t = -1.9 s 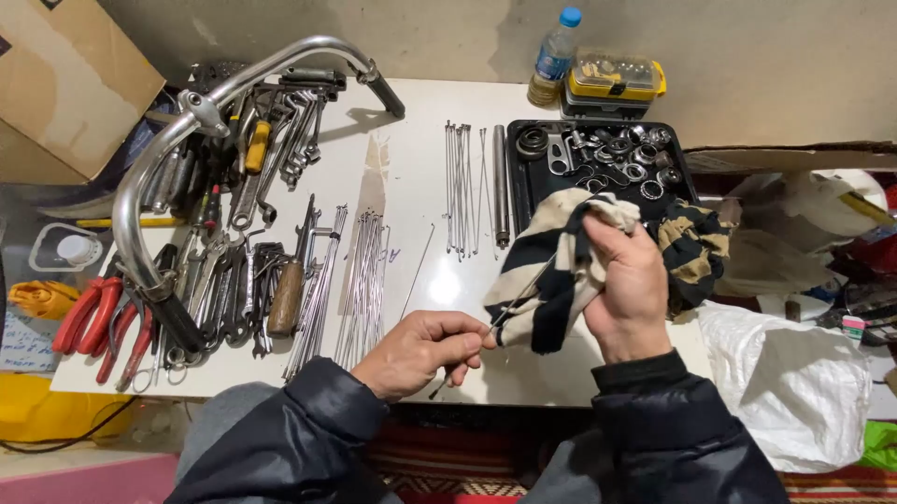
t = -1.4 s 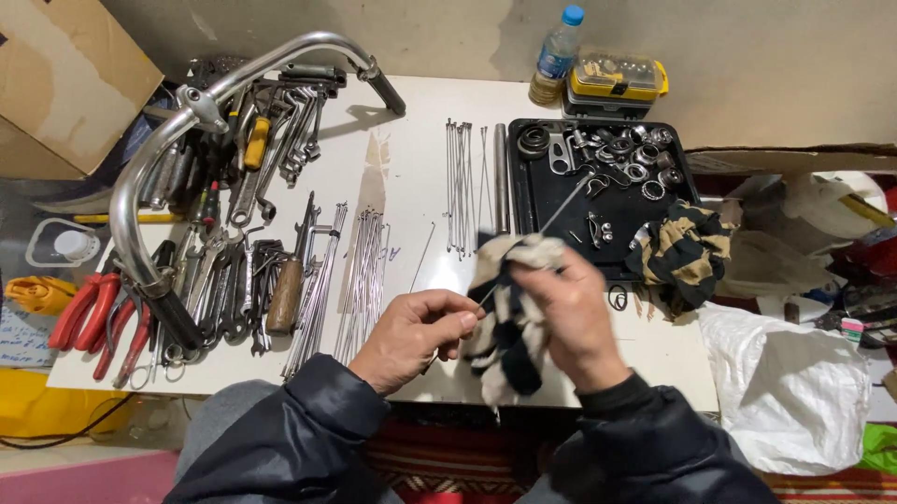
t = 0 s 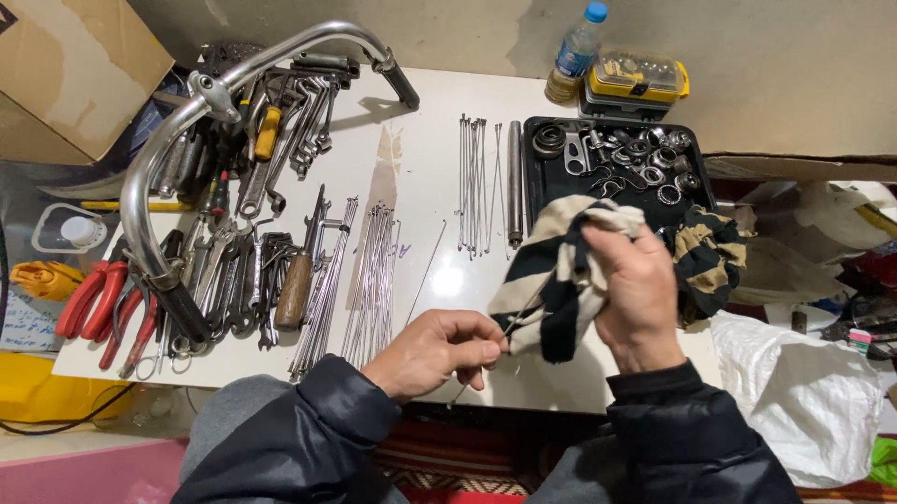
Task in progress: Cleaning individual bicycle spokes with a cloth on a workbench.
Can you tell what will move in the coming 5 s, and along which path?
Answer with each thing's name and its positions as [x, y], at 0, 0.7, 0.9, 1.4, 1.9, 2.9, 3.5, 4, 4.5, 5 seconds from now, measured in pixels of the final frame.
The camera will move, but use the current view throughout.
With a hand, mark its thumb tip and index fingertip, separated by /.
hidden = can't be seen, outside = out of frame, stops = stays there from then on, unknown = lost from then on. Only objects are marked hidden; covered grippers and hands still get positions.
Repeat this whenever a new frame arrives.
black and beige striped cloth: [563, 273] [569, 270] [532, 294] [561, 274] [514, 307] [549, 279] [577, 274] [570, 307] [571, 261] [553, 312]
thin metal bicycle spoke: [516, 322] [516, 321] [529, 273] [517, 328] [524, 271] [521, 312] [523, 272] [522, 281] [517, 282] [531, 305]
left hand: [499, 349]/[509, 341] [496, 341]/[507, 336] [491, 329]/[491, 318] [494, 356]/[512, 349] [490, 330]/[495, 315] [481, 329]/[494, 326] [449, 300]/[460, 292] [460, 297]/[449, 311] [469, 307]/[460, 317] [492, 339]/[472, 356]
right hand: [579, 236]/[584, 220] [591, 226]/[598, 215] [534, 255]/[544, 242] [586, 232]/[593, 219] [507, 261]/[516, 241] [575, 233]/[577, 229] [592, 239]/[593, 225] [584, 250]/[562, 238] [586, 248]/[592, 250] [580, 238]/[565, 255]

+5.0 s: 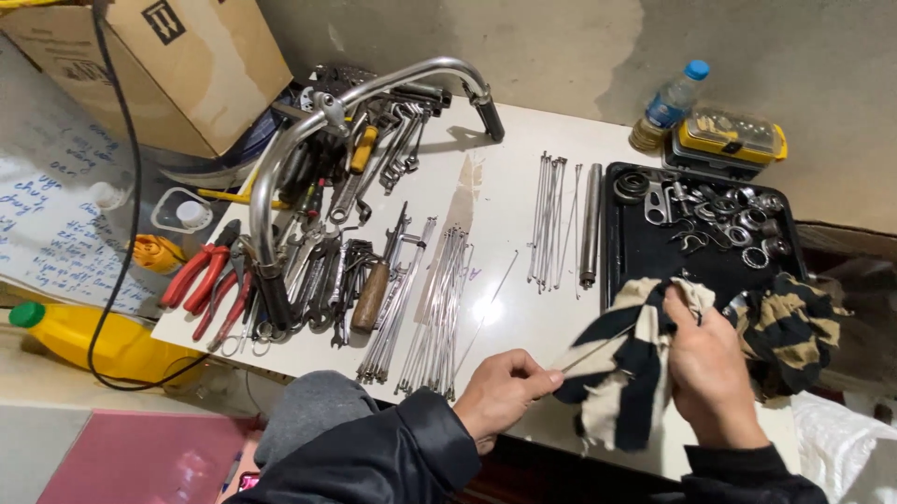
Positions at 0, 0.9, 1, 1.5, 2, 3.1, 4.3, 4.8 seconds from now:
black and beige striped cloth: [628, 357] [641, 322] [616, 322] [603, 329] [612, 332] [570, 366] [596, 349] [666, 327]
thin metal bicycle spoke: [605, 346] [591, 297] [597, 307] [595, 322] [603, 327] [619, 286] [637, 295] [615, 363]
left hand: [560, 374]/[538, 388] [546, 331]/[534, 346] [550, 343]/[541, 353] [562, 350]/[541, 365] [564, 354]/[545, 370] [557, 346]/[566, 351] [565, 368]/[566, 360] [569, 399]/[574, 402]
right hand: [668, 287]/[647, 302] [713, 287]/[688, 259] [656, 304]/[639, 274] [621, 305]/[623, 289] [631, 307]/[635, 295] [576, 333]/[567, 304] [615, 310]/[611, 297] [719, 286]/[712, 273]

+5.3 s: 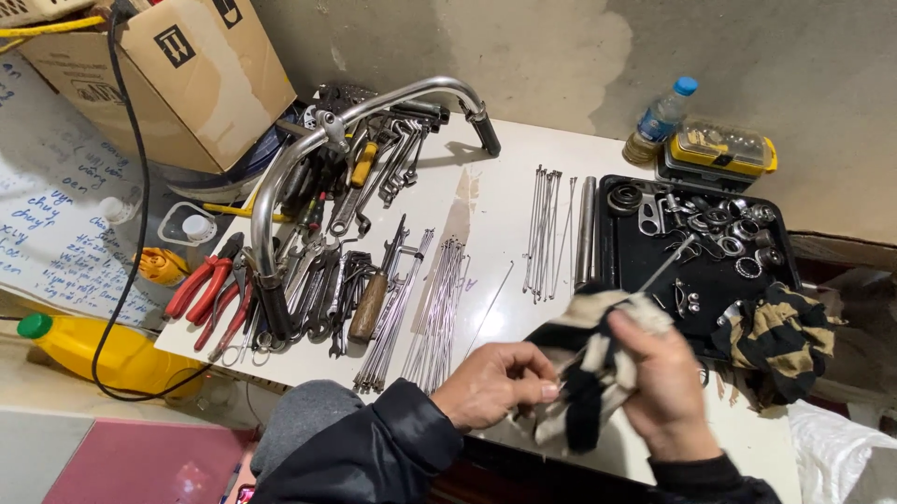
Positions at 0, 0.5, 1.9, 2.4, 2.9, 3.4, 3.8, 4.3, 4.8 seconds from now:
black and beige striped cloth: [589, 361] [566, 372] [567, 375] [637, 338] [620, 337] [568, 363] [648, 327] [574, 368] [596, 348]
thin metal bicycle spoke: [614, 322] [606, 300] [601, 299] [620, 353] [610, 346] [590, 315] [601, 369] [598, 304] [605, 337]
left hand: [556, 393]/[552, 385] [551, 377]/[546, 369] [550, 375]/[546, 370] [561, 393]/[564, 389] [561, 403]/[562, 405] [552, 378]/[561, 385] [561, 399]/[570, 404] [555, 377]/[553, 370] [554, 391]/[565, 395]
right hand: [608, 320]/[593, 300] [567, 342]/[562, 322] [561, 347]/[552, 325] [674, 302]/[671, 281] [651, 301]/[644, 280] [570, 343]/[567, 324] [695, 288]/[690, 268] [572, 336]/[563, 311] [614, 316]/[607, 295]

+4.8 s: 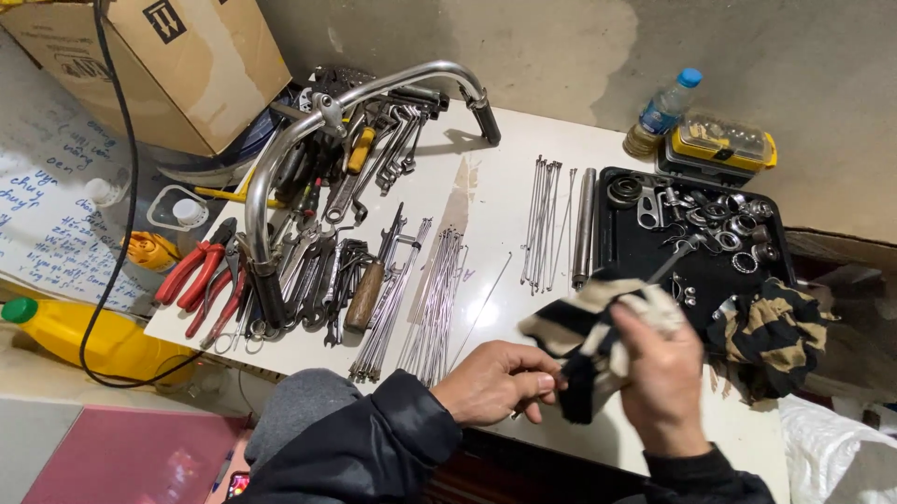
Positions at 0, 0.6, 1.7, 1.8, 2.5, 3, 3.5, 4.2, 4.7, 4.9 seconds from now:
black and beige striped cloth: [597, 340] [640, 325] [598, 342] [574, 353] [598, 320] [626, 310] [655, 305] [648, 308] [646, 326] [629, 367]
thin metal bicycle spoke: [605, 329] [598, 361] [598, 334] [591, 313] [570, 340] [594, 361] [629, 329] [580, 309] [582, 319] [587, 331]
left hand: [553, 382]/[564, 386] [563, 401]/[566, 396] [558, 391]/[556, 387] [555, 382]/[549, 375] [554, 368]/[565, 374] [565, 404]/[571, 418] [560, 393]/[567, 392] [537, 337]/[532, 333] [535, 343]/[530, 340] [542, 337]/[526, 346]
right hand: [615, 308]/[609, 286] [681, 282]/[682, 269] [621, 305]/[615, 284] [573, 322]/[562, 303] [629, 300]/[610, 272] [655, 289]/[649, 286] [696, 283]/[703, 278] [657, 290]/[661, 296] [645, 306]/[654, 286] [658, 320]/[664, 309]

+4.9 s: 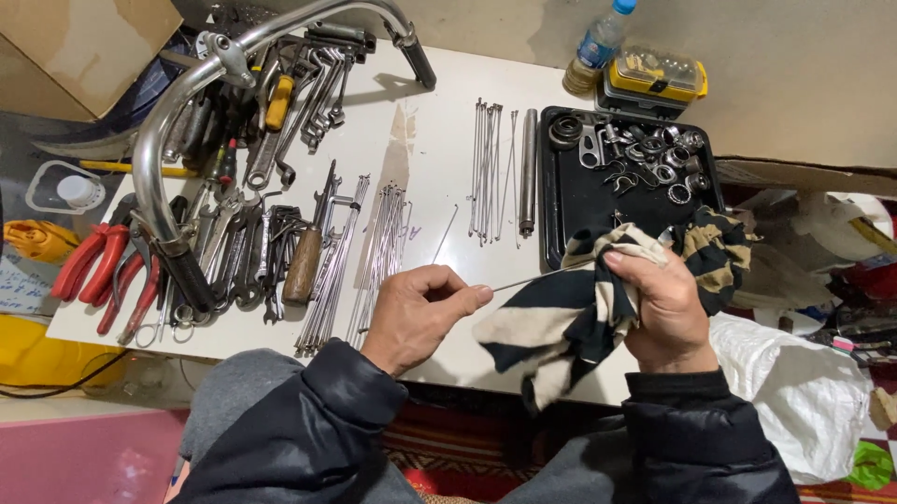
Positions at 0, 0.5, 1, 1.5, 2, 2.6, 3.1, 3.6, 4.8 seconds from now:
black and beige striped cloth: [575, 311] [562, 323] [598, 267] [559, 303] [562, 287] [554, 274] [545, 291] [591, 264] [521, 299]
thin metal bicycle spoke: [533, 280] [531, 287] [511, 261] [525, 284] [524, 278] [540, 273] [562, 267] [565, 277] [557, 256]
left hand: [488, 292]/[474, 302] [483, 300]/[463, 316] [473, 277]/[453, 298] [486, 293]/[464, 310] [483, 286]/[468, 304] [498, 301]/[489, 313] [497, 304]/[501, 306] [497, 314]/[502, 315] [496, 301]/[496, 296]
right hand: [600, 262]/[606, 250] [579, 266]/[579, 259] [669, 215]/[632, 218] [583, 278]/[577, 251] [630, 250]/[613, 225] [598, 242]/[596, 223] [579, 255]/[576, 238] [645, 229]/[640, 205] [546, 262]/[542, 238]

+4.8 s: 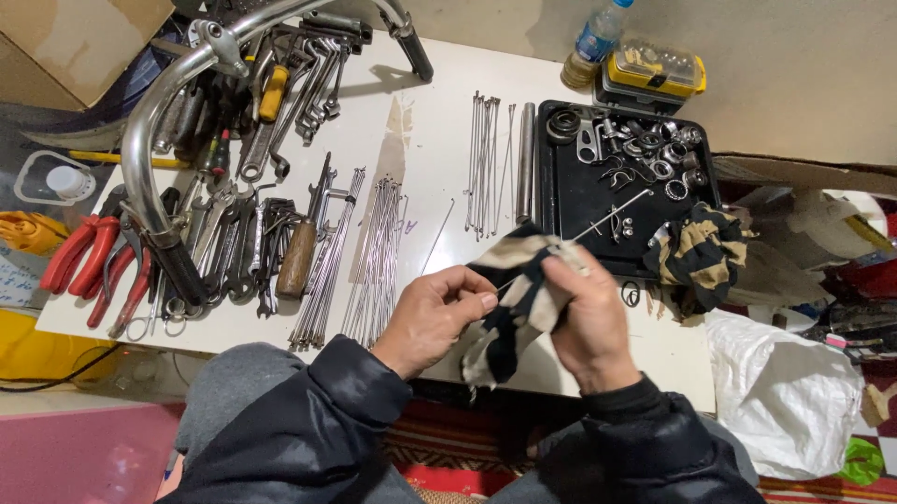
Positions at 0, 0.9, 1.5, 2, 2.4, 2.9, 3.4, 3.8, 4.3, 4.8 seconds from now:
black and beige striped cloth: [519, 294] [553, 265] [516, 272] [499, 292] [494, 299] [489, 310] [518, 324] [495, 320] [500, 268] [536, 258]
thin metal bicycle spoke: [555, 252] [557, 261] [502, 247] [505, 193] [489, 182] [483, 170] [515, 210] [456, 173] [540, 211] [544, 252]
left hand: [493, 297]/[493, 291] [498, 304]/[507, 303] [473, 269]/[467, 257] [496, 282]/[483, 266] [493, 280]/[475, 274] [478, 270]/[462, 272] [512, 294]/[495, 272] [464, 263]/[461, 259] [490, 290]/[507, 301] [491, 300]/[500, 301]
right hand: [544, 257]/[540, 234] [592, 235]/[592, 212] [553, 260]/[544, 240] [521, 295]/[515, 251] [518, 279]/[507, 248] [505, 321]/[494, 302] [485, 330]/[495, 316] [496, 333]/[500, 332] [521, 281]/[505, 250] [553, 242]/[566, 232]

